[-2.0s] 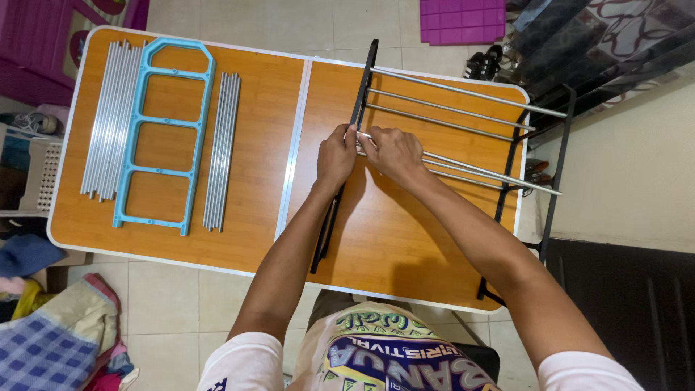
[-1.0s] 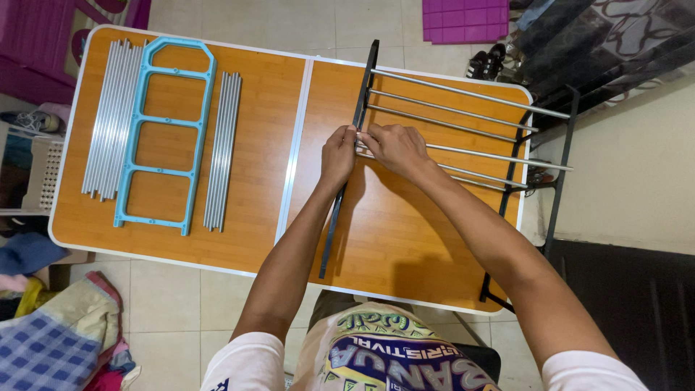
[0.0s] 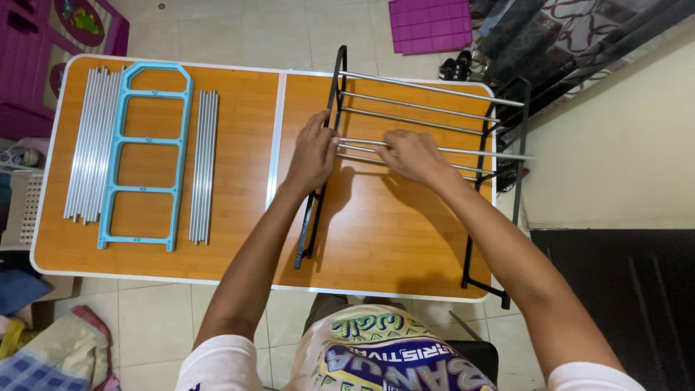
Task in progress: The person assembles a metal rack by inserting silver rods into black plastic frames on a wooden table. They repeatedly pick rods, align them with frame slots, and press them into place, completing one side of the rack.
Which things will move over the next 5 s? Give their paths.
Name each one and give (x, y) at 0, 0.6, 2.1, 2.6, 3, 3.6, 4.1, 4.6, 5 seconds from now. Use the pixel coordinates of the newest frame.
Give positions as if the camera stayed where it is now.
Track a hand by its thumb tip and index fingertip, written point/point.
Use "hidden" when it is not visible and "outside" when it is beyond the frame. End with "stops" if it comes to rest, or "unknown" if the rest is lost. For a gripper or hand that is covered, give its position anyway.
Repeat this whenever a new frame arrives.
silver metal rod: (437, 150) (433, 161) (253, 170) (231, 167) (227, 172) (222, 175) (222, 168) stops
left hand: (336, 138)/(338, 140) (375, 152)/(351, 158) (221, 239)/(223, 245) (219, 230)/(220, 231) (223, 231)/(222, 230) (219, 231)/(218, 231) (223, 225)/(215, 219) (258, 201)/(246, 188) (347, 190)/(336, 168)
right hand: (377, 149)/(390, 148) (420, 167)/(438, 162) (264, 151)/(271, 132) (233, 151)/(236, 135) (229, 152)/(230, 132) (232, 150)/(242, 132) (218, 139)/(224, 120) (320, 136)/(324, 121) (468, 173)/(459, 161)

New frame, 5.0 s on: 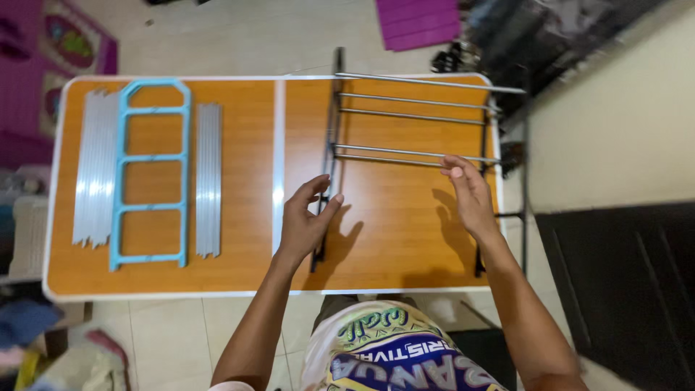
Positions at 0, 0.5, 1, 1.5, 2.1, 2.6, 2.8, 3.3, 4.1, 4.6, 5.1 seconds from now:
silver metal rod: (418, 154) (418, 154) (418, 154) (400, 155) (398, 159) (399, 162) (396, 161) (402, 158) (408, 162) stops
left hand: (340, 197)/(327, 176) (444, 200)/(436, 179) (483, 179)/(473, 163) (492, 165)/(481, 163) (495, 164)/(482, 163) (499, 172)/(481, 171) (485, 172)/(475, 166) (475, 168)/(467, 148) (399, 175)/(390, 161) (306, 148)/(301, 140) (327, 142)/(328, 152)
right hand: (457, 169)/(447, 158) (563, 193)/(547, 184) (545, 140)/(515, 136) (506, 133)/(500, 155) (509, 134)/(506, 158) (511, 133)/(505, 156) (512, 135)/(497, 142) (529, 139)/(520, 136) (514, 165)/(490, 160) (413, 156)/(400, 157) (361, 146)/(358, 145)

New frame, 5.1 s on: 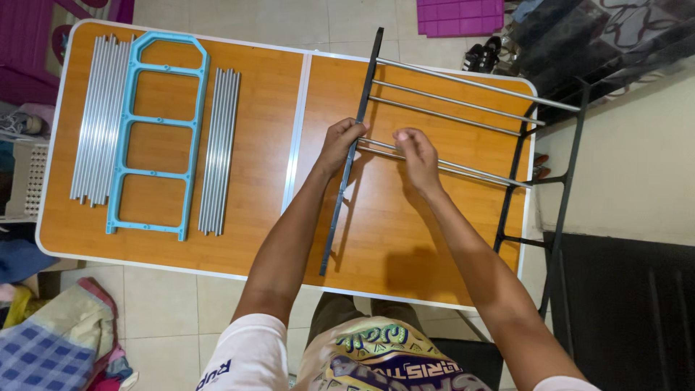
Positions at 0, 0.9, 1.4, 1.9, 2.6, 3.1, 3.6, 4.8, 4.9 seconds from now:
silver metal rod: (445, 163) (456, 171) (460, 170) (456, 174) (460, 171) (438, 166) (413, 156) (260, 164) (258, 165)
left hand: (366, 124)/(365, 135) (367, 125)/(364, 135) (363, 124)/(359, 133) (362, 122)/(362, 114) (378, 152)/(377, 146) (353, 142)/(348, 132) (385, 155)/(354, 155) (237, 228)/(237, 237) (239, 228)/(239, 235)
right hand: (403, 135)/(398, 133) (369, 145)/(371, 141) (374, 148)/(377, 155) (396, 155)/(394, 155) (400, 155)/(401, 155) (439, 170)/(447, 175) (444, 172)/(461, 180) (259, 161)/(265, 147) (256, 158)/(257, 149)

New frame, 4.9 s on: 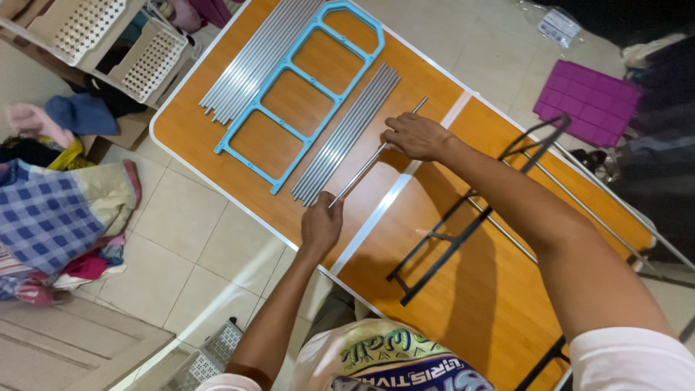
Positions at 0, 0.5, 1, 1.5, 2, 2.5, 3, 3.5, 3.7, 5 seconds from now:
silver metal rod: (378, 153) (366, 147) (358, 146) (353, 148) (362, 142) stops
left hand: (340, 200)/(334, 206) (336, 193)/(335, 190) (329, 189)/(331, 185) (332, 186)/(332, 186) (361, 187)/(354, 174) (423, 206)/(416, 184) (519, 266)/(515, 237) (580, 318)/(581, 293) (593, 318)/(593, 294) (603, 310)/(599, 301)
right hand: (388, 148)/(390, 140) (373, 136)/(377, 126) (374, 128)/(384, 118) (375, 130)/(386, 120) (398, 137)/(408, 119) (521, 198)/(524, 181) (631, 320)/(618, 298) outside/(676, 371) (689, 385)/(666, 357) (632, 303)/(611, 307)

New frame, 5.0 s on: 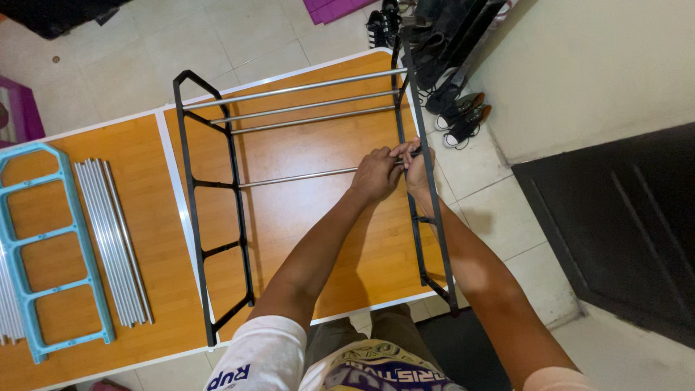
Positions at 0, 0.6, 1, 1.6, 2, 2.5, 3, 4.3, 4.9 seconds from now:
silver metal rod: (318, 175) (318, 175) (317, 174) (325, 178) (322, 181) (322, 181) (322, 181) (331, 185) (331, 183)
left hand: (401, 170)/(397, 164) (402, 162)/(400, 161) (402, 164)/(392, 164) (392, 176)/(387, 168) (358, 190)/(350, 174) (291, 211)/(280, 194) (181, 223)/(179, 212) (209, 180)/(231, 199) (213, 178)/(228, 195)
right hand: (421, 138)/(413, 156) (419, 133)/(411, 157) (413, 137)/(403, 151) (441, 139)/(422, 142) (476, 153)/(451, 150) (460, 167)/(432, 163) (359, 171)/(341, 173) (242, 204)/(240, 199) (230, 203)/(231, 203)

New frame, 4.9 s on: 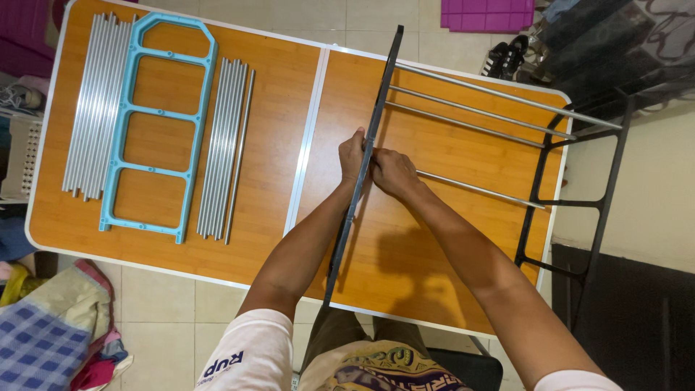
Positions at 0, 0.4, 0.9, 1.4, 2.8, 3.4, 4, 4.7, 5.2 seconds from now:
silver metal rod: (456, 184) (455, 182) (455, 188) (460, 182) (426, 195) (396, 194) (317, 178) (276, 167) (270, 166)
left hand: (360, 128)/(365, 150) (356, 128)/(364, 146) (346, 130)/(355, 137) (359, 135)/(351, 116) (407, 208)/(369, 199) (348, 222)/(318, 223) (261, 252)/(257, 249) (246, 236)/(247, 232) (253, 229)/(251, 228)
right hand: (371, 161)/(369, 160) (372, 160)/(373, 157) (384, 162)/(388, 160) (399, 167)/(407, 169) (469, 233)/(492, 246) (445, 215)/(481, 218) (341, 165)/(358, 141) (271, 150)/(275, 136) (266, 143)/(269, 122)

